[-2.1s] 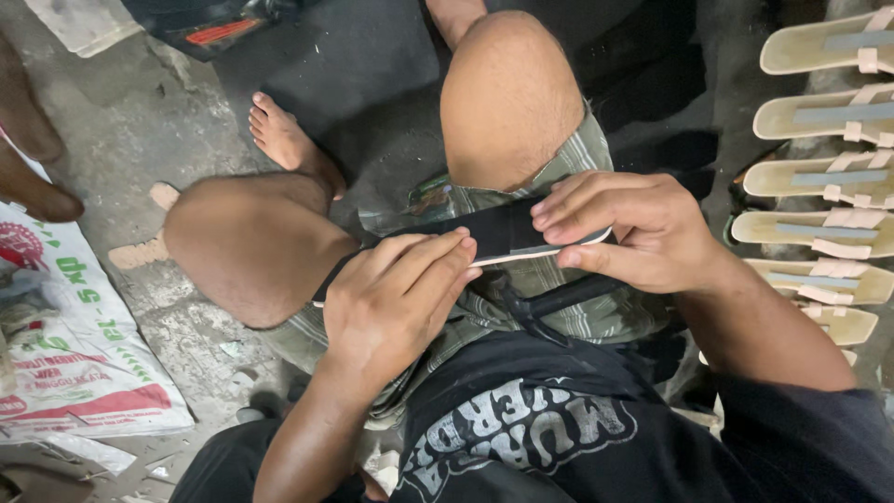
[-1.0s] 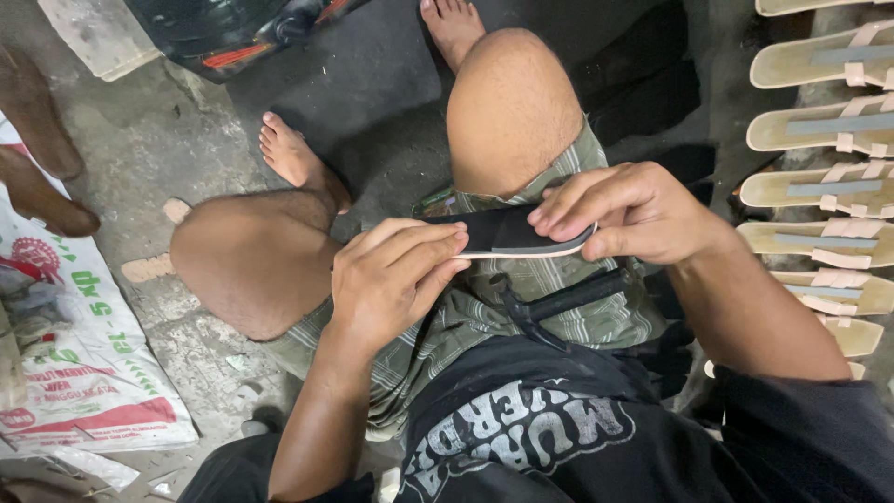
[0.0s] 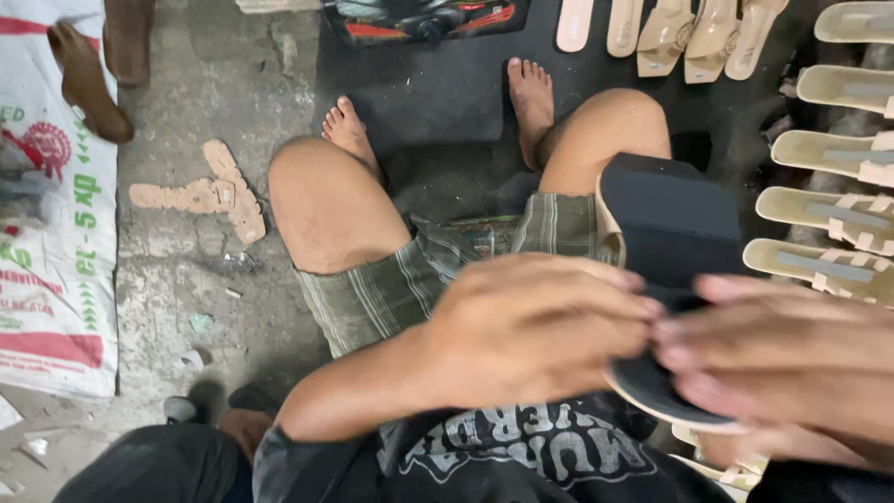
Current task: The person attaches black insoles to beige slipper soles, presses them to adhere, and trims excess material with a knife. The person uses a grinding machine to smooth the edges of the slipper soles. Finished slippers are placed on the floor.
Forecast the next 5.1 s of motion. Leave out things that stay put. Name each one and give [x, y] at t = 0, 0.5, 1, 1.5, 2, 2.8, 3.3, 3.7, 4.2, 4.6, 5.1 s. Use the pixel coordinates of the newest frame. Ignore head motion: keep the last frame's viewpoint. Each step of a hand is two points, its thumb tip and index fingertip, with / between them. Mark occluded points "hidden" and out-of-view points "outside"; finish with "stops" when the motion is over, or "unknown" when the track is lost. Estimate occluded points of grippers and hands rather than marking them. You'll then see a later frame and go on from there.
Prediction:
beige slipper with horseshoe buckle and black sole: [673, 272] [627, 244] [570, 244] [582, 216] [576, 227] [558, 75] [561, 99] [583, 110] [545, 186] [537, 178] [467, 283]
black-handled hammer: [603, 325] [603, 325] [603, 325] [603, 325] [603, 325] [603, 325] [603, 325] [603, 325] [603, 325] [603, 325] [527, 327]
left hand: [621, 381]/[640, 333] [547, 368]/[526, 310] [530, 323]/[524, 289] [557, 298]/[545, 271] [557, 300]/[526, 269] [404, 186]/[433, 160] [516, 157]/[514, 138] [528, 163]/[531, 130] [507, 175]/[521, 157] [460, 165]/[445, 124] [470, 292]/[427, 178]
right hand: [730, 461]/[705, 392] [583, 396]/[560, 330] [568, 310]/[566, 261] [562, 276]/[572, 252] [591, 271]/[598, 241] [581, 265]/[588, 234] [575, 179]/[564, 159] [620, 157]/[600, 147] [592, 173]/[614, 178] [616, 177]/[634, 189] [576, 359]/[531, 335]

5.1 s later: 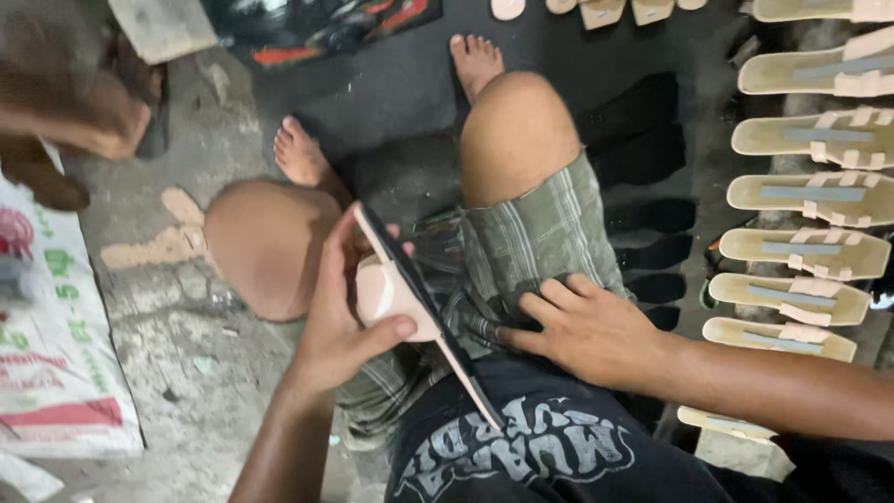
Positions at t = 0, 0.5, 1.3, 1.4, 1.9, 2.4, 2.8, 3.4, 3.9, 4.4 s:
beige slipper with horseshoe buckle and black sole: [412, 307] [410, 317] [407, 312] [410, 313] [397, 280] [430, 303] [436, 304] [438, 305] [456, 323] [470, 349]
black-handled hammer: [492, 330] [565, 322] [518, 327] [514, 322] [511, 244] [539, 302] [550, 312] [581, 305] [569, 336] [562, 347]
left hand: [412, 320]/[353, 207] [437, 353]/[372, 240] [436, 328]/[381, 235] [435, 322]/[385, 239] [417, 292]/[360, 206] [452, 326]/[424, 251] [452, 322]/[439, 263] [465, 323]/[453, 257] [478, 367]/[479, 273] [485, 377]/[501, 324]
right hand: [547, 350]/[499, 334] [535, 340]/[521, 321] [473, 348]/[464, 336] [466, 335]/[460, 323] [456, 273]/[453, 259] [493, 323]/[480, 312] [498, 326]/[492, 315] [522, 325]/[510, 309] [524, 353]/[516, 346] [526, 370]/[520, 362]

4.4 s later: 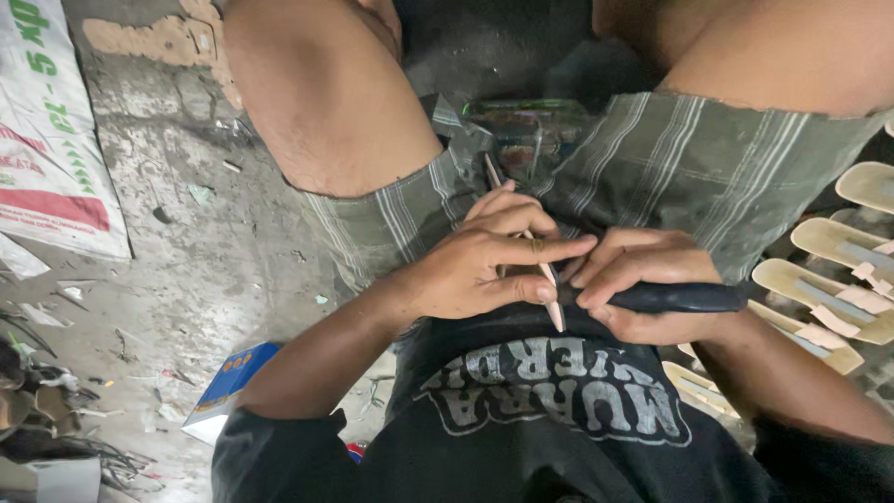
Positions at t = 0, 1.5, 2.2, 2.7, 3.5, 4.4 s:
beige slipper with horseshoe buckle and black sole: [538, 265] [537, 217] [578, 205] [587, 212] [605, 217] outside
black-handled hammer: [657, 298] [661, 319] [708, 338] [699, 333] [724, 303] hidden
left hand: [546, 301]/[585, 249] [558, 328]/[559, 186] [564, 352]/[602, 255] [569, 356]/[600, 259] [583, 313]/[613, 241] [759, 207]/[736, 60]
right hand: [595, 308]/[595, 297] [596, 328]/[598, 314] [637, 352]/[640, 336] [624, 352]/[631, 339] [649, 336]/[635, 314] [761, 267]/[811, 218]

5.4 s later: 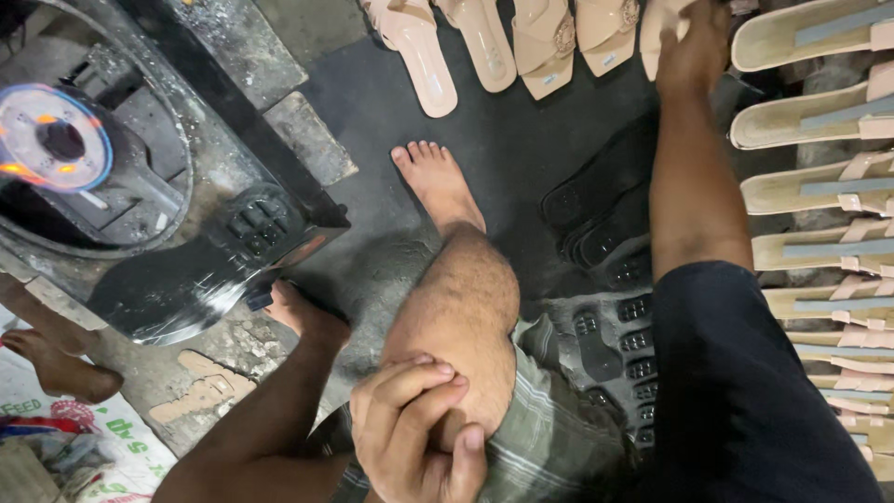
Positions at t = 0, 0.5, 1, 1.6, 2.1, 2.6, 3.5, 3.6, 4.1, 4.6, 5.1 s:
beige slipper with horseshoe buckle and black sole: [666, 31] hidden hidden [617, 29] stops
black rubber sole: [196, 268] [196, 268] [196, 268] [212, 272] [199, 242] [225, 232] [28, 178] [86, 226] [44, 199] [133, 264] [399, 351]
left hand: [479, 422]/[455, 383] [485, 428]/[458, 390] [491, 425]/[470, 387] [242, 330]/[158, 287] [209, 293]/[104, 236] [185, 290]/[171, 267] [123, 295]/[6, 272] [159, 312]/[74, 304] [88, 308]/[18, 302] [140, 338]/[70, 316] [356, 401]/[361, 382]

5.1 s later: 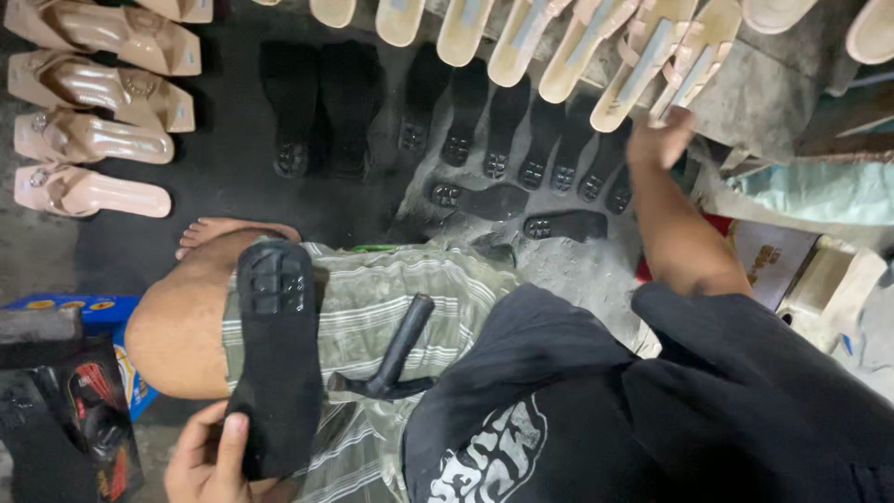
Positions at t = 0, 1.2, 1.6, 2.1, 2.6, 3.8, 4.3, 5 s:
black rubber sole: [277, 356] [259, 343] [259, 343] [259, 343] [259, 343] [259, 343] [269, 42] outside
beige strappy slipper: [696, 59] [394, 261] outside outside outside outside outside outside
left hand: [239, 420]/[239, 404] [252, 405]/[351, 274] outside [40, 487]/outside [52, 450]/outside outside outside outside
right hand: [640, 94]/[655, 90] [368, 151]/[357, 104] [60, 445]/outside outside outside [308, 278]/[256, 237] [339, 6]/outside [307, 439]/[260, 425]

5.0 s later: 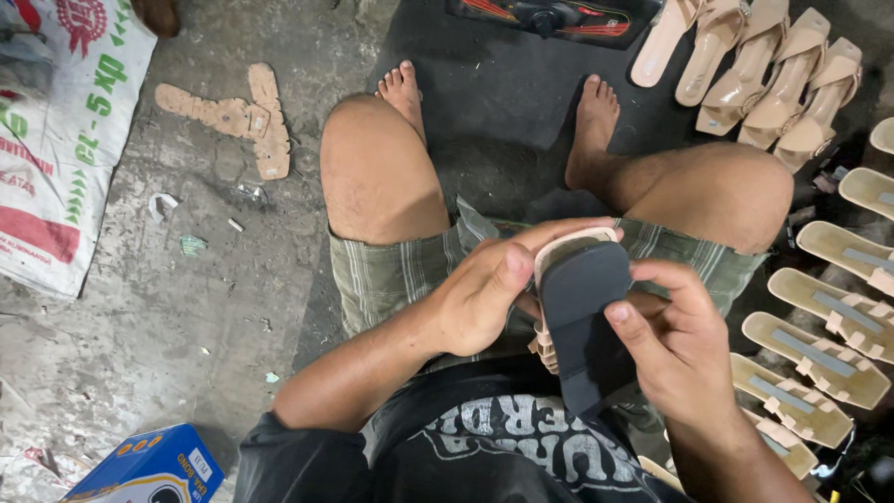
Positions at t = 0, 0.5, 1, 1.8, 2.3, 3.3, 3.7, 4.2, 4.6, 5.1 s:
black rubber sole: [590, 324] [589, 320] [581, 310] [619, 290] [631, 287] [596, 279] [590, 285] [599, 231] [569, 209] [598, 223]
beige strappy slipper: [562, 305] [562, 306] [566, 301] [587, 271] [600, 261] [583, 271] [582, 273] [575, 255] [547, 242] [576, 244]
left hand: [509, 252]/[596, 216] [564, 275]/[601, 221] [552, 255]/[576, 213] [569, 352]/[561, 324] [597, 317]/[590, 228] [565, 246]/[569, 226] [577, 213]/[575, 199] [529, 246]/[505, 192] [602, 274]/[619, 236] [612, 273]/[627, 239]
right hand: [617, 312]/[629, 271] [613, 309]/[630, 270] [609, 359]/[624, 313] [660, 257]/[685, 242] [670, 255]/[706, 230] [644, 251]/[668, 245] [630, 225]/[620, 224] [637, 275]/[655, 244] [611, 279]/[631, 254] [640, 282]/[657, 261]

